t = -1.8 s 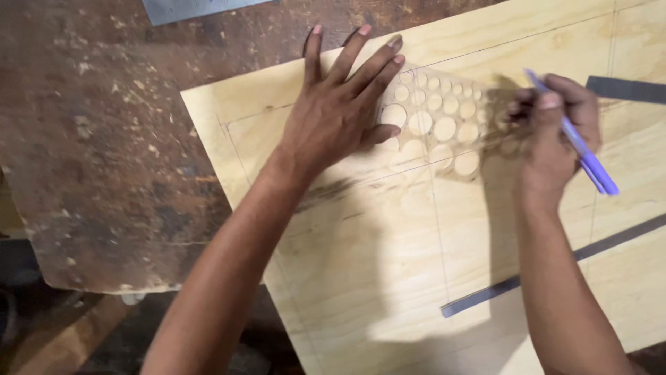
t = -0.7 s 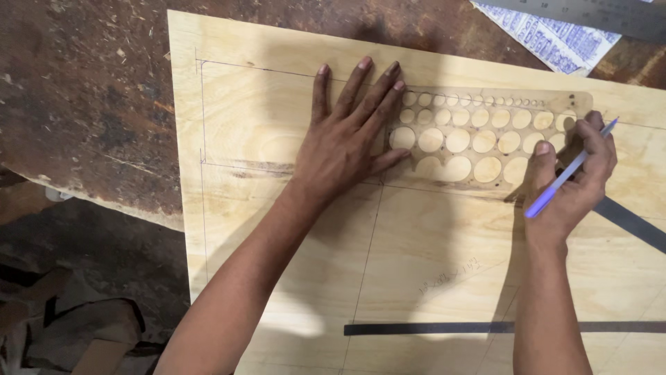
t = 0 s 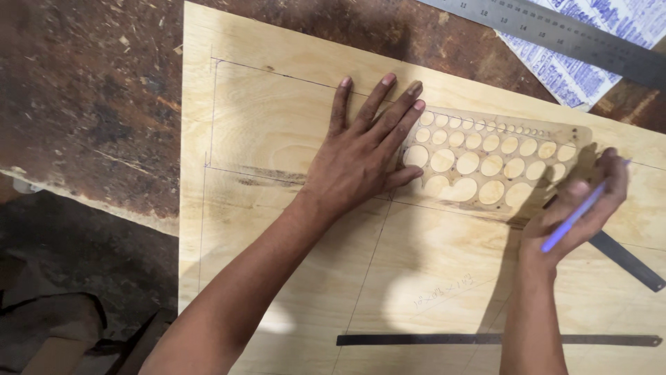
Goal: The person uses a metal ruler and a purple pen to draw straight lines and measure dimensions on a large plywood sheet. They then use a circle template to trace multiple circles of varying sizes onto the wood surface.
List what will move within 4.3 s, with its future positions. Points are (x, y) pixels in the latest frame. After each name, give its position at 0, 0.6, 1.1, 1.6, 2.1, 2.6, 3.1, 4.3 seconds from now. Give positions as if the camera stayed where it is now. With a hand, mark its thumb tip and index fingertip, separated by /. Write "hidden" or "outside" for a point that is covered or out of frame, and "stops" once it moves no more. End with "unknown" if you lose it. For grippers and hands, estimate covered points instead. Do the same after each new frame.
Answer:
purple ballpoint pen: (583, 208) (493, 160) (492, 157) (597, 318) (638, 280) (635, 285) (634, 283) (633, 241)
translucent circle template: (493, 158) (500, 163) (498, 159) (540, 185) (598, 219) (603, 223) (603, 219) (622, 215)
left hand: (423, 177)/(420, 104) (421, 176)/(422, 104) (420, 175)/(420, 103) (466, 183)/(499, 120) (555, 203)/(602, 142) (564, 208)/(605, 147) stops
right hand: (575, 186)/(604, 163) (445, 133)/(449, 127) (449, 128)/(454, 126) (598, 283)/(604, 277) (633, 253)/outside (640, 261)/(662, 255) (639, 261)/(658, 256) (621, 201)/(619, 193)

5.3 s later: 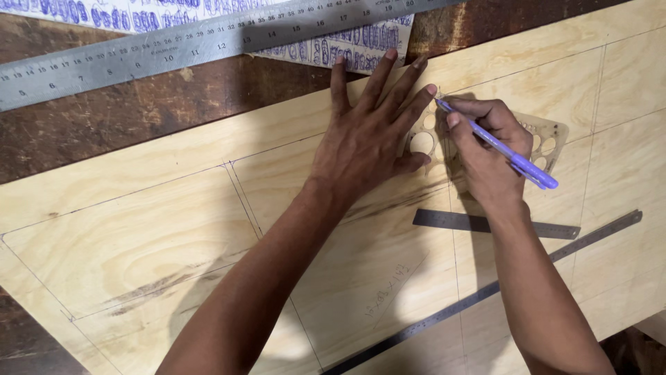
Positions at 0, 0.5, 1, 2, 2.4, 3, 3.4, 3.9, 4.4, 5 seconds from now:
purple ballpoint pen: (495, 143) (489, 146) (621, 182) (611, 105) (615, 104) (617, 103) (616, 104) (535, 119) (529, 107) (640, 107)
translucent circle template: (484, 149) (486, 145) (527, 138) (527, 114) (529, 113) (530, 112) (529, 113) (539, 112) (543, 116) (548, 114)
left hand: (430, 165)/(434, 86) (427, 161)/(433, 82) (469, 154)/(449, 81) (464, 153)/(447, 84) (465, 152)/(447, 83) (465, 153)/(446, 81) (465, 152)/(447, 82) (467, 151)/(441, 82) (470, 153)/(444, 81) (479, 147)/(457, 75)
right hand: (456, 112)/(457, 105) (456, 112)/(461, 109) (606, 146)/(617, 132) (565, 97)/(602, 69) (564, 96)/(607, 68) (565, 94)/(606, 66) (565, 94)/(603, 68) (495, 112)/(490, 98) (469, 103)/(472, 97) (591, 86)/(582, 75)

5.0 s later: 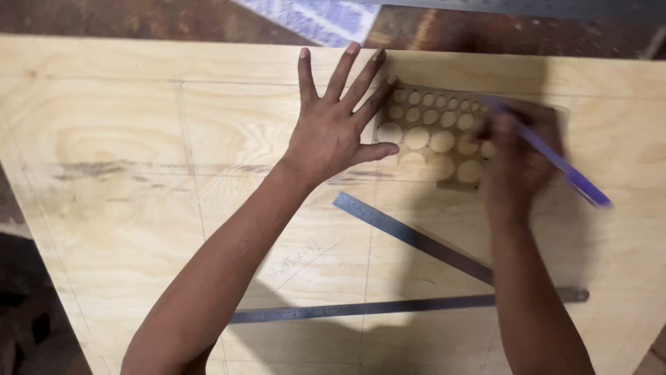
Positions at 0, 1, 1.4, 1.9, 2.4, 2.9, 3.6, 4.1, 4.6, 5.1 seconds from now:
purple ballpoint pen: (546, 151) (630, 220) (636, 220) (639, 220) (638, 234) (604, 146) (584, 152) outside outside outside
translucent circle template: (468, 138) (583, 165) (583, 163) (585, 162) (597, 158) (595, 155) (594, 157) (632, 144) (637, 138) (648, 133)
left hand: (400, 152)/(396, 77) (532, 150)/(563, 77) (533, 150)/(562, 79) (535, 151)/(562, 80) (530, 151)/(559, 81) (527, 149)/(559, 76) (524, 147)/(553, 77) (563, 153)/(574, 79) stops
right hand: (503, 117)/(506, 108) (607, 192)/(657, 187) (613, 189)/outside (614, 187)/outside (650, 197)/outside (581, 107)/(578, 103) (570, 116)/(575, 115) outside outside outside

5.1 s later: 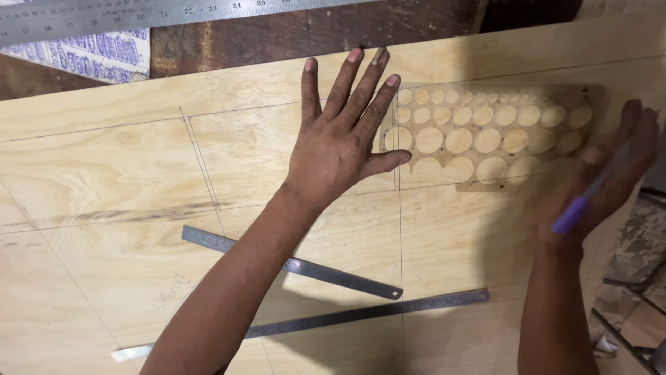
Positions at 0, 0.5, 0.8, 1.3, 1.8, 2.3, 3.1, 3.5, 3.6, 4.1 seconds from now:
purple ballpoint pen: (591, 191) (482, 130) (474, 135) (651, 191) outside (665, 242) outside outside outside outside
translucent circle template: (489, 135) (493, 138) (489, 138) (508, 144) (648, 155) (651, 156) (653, 156) (655, 155) (659, 155) outside
left hand: (410, 163)/(395, 77) (411, 167)/(398, 78) (410, 168)/(399, 79) (438, 162)/(439, 73) (601, 140)/(649, 50) (593, 144)/(644, 51) (594, 147)/(645, 50) (591, 148)/(642, 51) (592, 148)/(643, 52) (585, 142)/(638, 52)
right hand: (577, 152)/(617, 118) (419, 107)/(422, 99) (418, 106)/(421, 98) (626, 144)/(620, 133) outside outside outside outside outside (651, 102)/(653, 95)

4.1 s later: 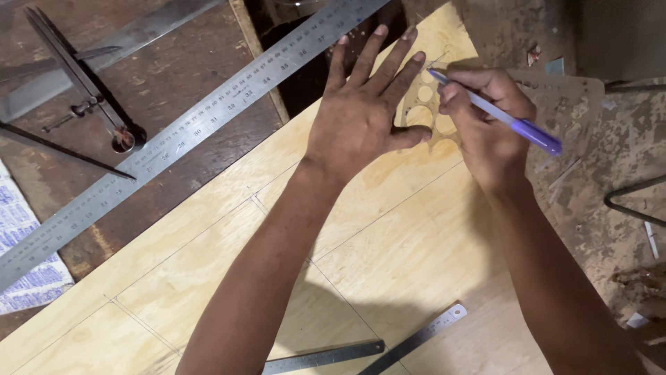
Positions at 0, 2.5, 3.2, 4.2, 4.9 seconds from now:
purple ballpoint pen: (493, 110) hidden outside outside outside
translucent circle template: (502, 120) hidden outside outside outside
left hand: (430, 143)/(417, 56) outside outside outside outside
right hand: (450, 91)/(451, 82) outside outside outside outside

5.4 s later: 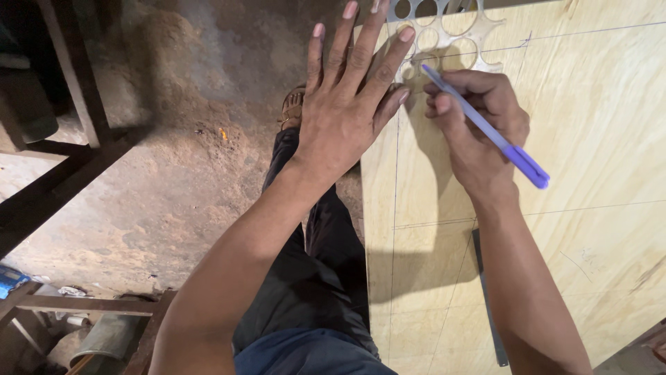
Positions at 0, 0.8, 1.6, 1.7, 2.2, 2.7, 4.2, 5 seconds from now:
purple ballpoint pen: (485, 126) (474, 118) (462, 258) (466, 251) (455, 248) (454, 246) (450, 252) (465, 259)
translucent circle template: (442, 33) (437, 28) (444, 161) (439, 169) (424, 181) (422, 182) (424, 183) (421, 206)
left hand: (405, 95)/(406, 41) (402, 95)/(404, 42) (397, 225)/(407, 197) (396, 228)/(405, 201) (393, 225)/(399, 200) (392, 225)/(400, 201) (390, 224)/(399, 203) (390, 236)/(396, 217)
right hand: (440, 96)/(449, 85) (424, 86)/(435, 80) (444, 232)/(470, 224) (443, 228)/(472, 221) (433, 225)/(453, 219) (434, 222)/(450, 217) (412, 232)/(414, 228) (445, 235)/(465, 231)

